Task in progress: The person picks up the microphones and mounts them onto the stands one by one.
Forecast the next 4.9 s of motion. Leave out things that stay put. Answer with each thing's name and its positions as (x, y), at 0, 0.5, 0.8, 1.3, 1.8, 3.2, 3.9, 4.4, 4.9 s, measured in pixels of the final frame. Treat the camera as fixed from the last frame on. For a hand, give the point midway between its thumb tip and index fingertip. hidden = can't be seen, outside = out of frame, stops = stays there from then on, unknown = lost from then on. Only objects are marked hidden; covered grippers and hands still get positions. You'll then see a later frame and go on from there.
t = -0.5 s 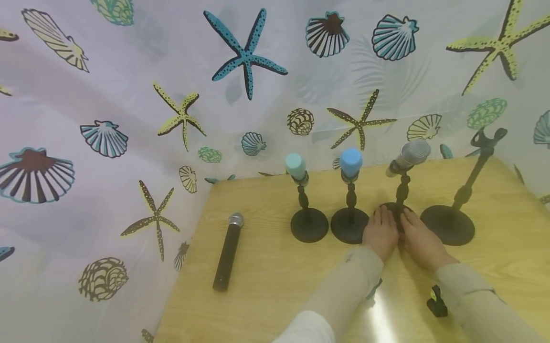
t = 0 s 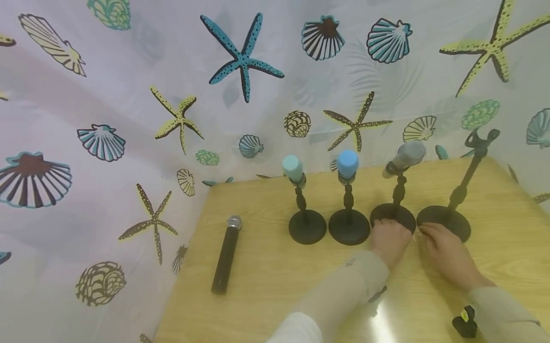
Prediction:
black microphone stand with clip and round base: (458, 194) (459, 196) (459, 199) (460, 209) (455, 220) (409, 243) (380, 248) (369, 249) (368, 249)
left hand: (394, 232) (431, 234) (429, 238) (429, 241) (427, 253) (392, 273) (369, 273) (358, 273) (345, 267)
right hand: (416, 229) (446, 222) (444, 224) (445, 233) (440, 245) (399, 266) (373, 268) (363, 270) (363, 270)

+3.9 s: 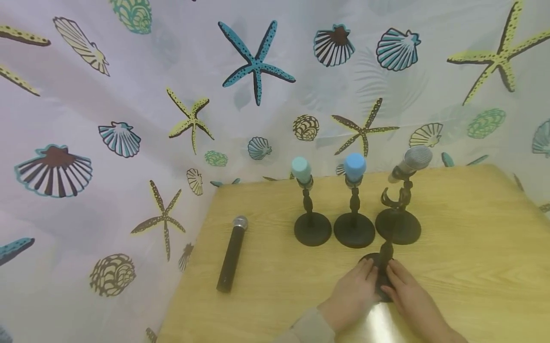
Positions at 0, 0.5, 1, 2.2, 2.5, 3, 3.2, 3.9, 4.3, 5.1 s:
black microphone stand with clip and round base: (387, 251) (376, 251) stops
black microphone with silver mesh head: (232, 253) (232, 253) (232, 253) (233, 251) (232, 250) (239, 249) (244, 243) (261, 233) (282, 234) (323, 219)
left hand: (374, 276) (363, 275) (351, 269) (245, 231) (239, 237) (245, 238) (249, 234) (266, 226) (288, 224) (327, 211)

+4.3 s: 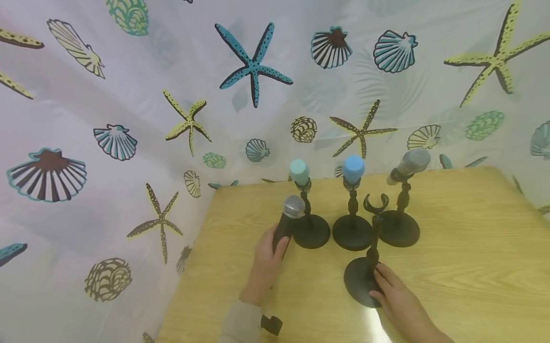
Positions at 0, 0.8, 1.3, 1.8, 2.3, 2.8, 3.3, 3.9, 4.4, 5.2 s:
black microphone with silver mesh head: (280, 236) (320, 221) (344, 203) (357, 191) (365, 184) (370, 188) (361, 195) (363, 193) (360, 194) (366, 194)
left hand: (285, 227) (325, 214) (346, 194) (354, 181) (363, 171) (366, 173) (367, 185) (366, 197) (365, 197) (370, 197)
right hand: (369, 277) (368, 276) (369, 277) (369, 277) (368, 277) (368, 278) (366, 280) (368, 279) (376, 233) (374, 199)

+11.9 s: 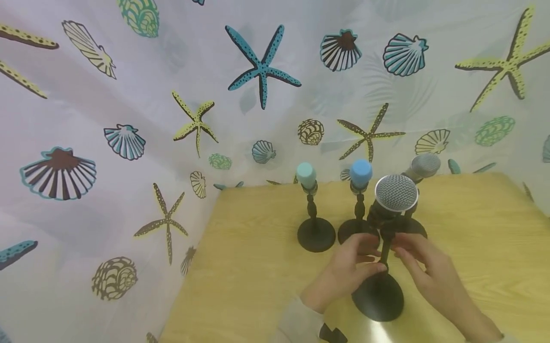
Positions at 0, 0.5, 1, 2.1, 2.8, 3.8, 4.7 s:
black microphone with silver mesh head: (386, 209) (385, 209) (385, 209) (384, 211) (384, 215) (383, 230) (382, 236)
left hand: (377, 247) (387, 263) (385, 263) stops
right hand: (390, 241) (377, 283) (372, 289) stops

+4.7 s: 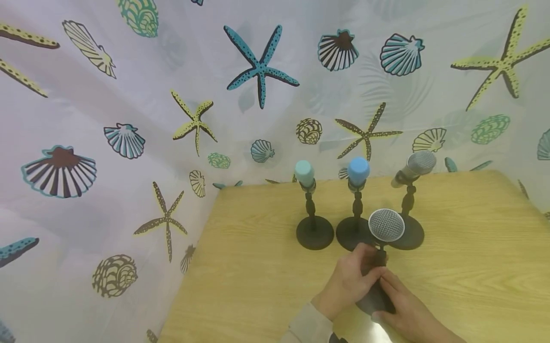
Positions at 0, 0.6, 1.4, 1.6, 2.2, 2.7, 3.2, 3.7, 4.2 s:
left hand: (380, 257) (380, 252) (380, 258) (381, 258) (383, 260) (379, 260) (379, 259) (368, 271) (369, 288)

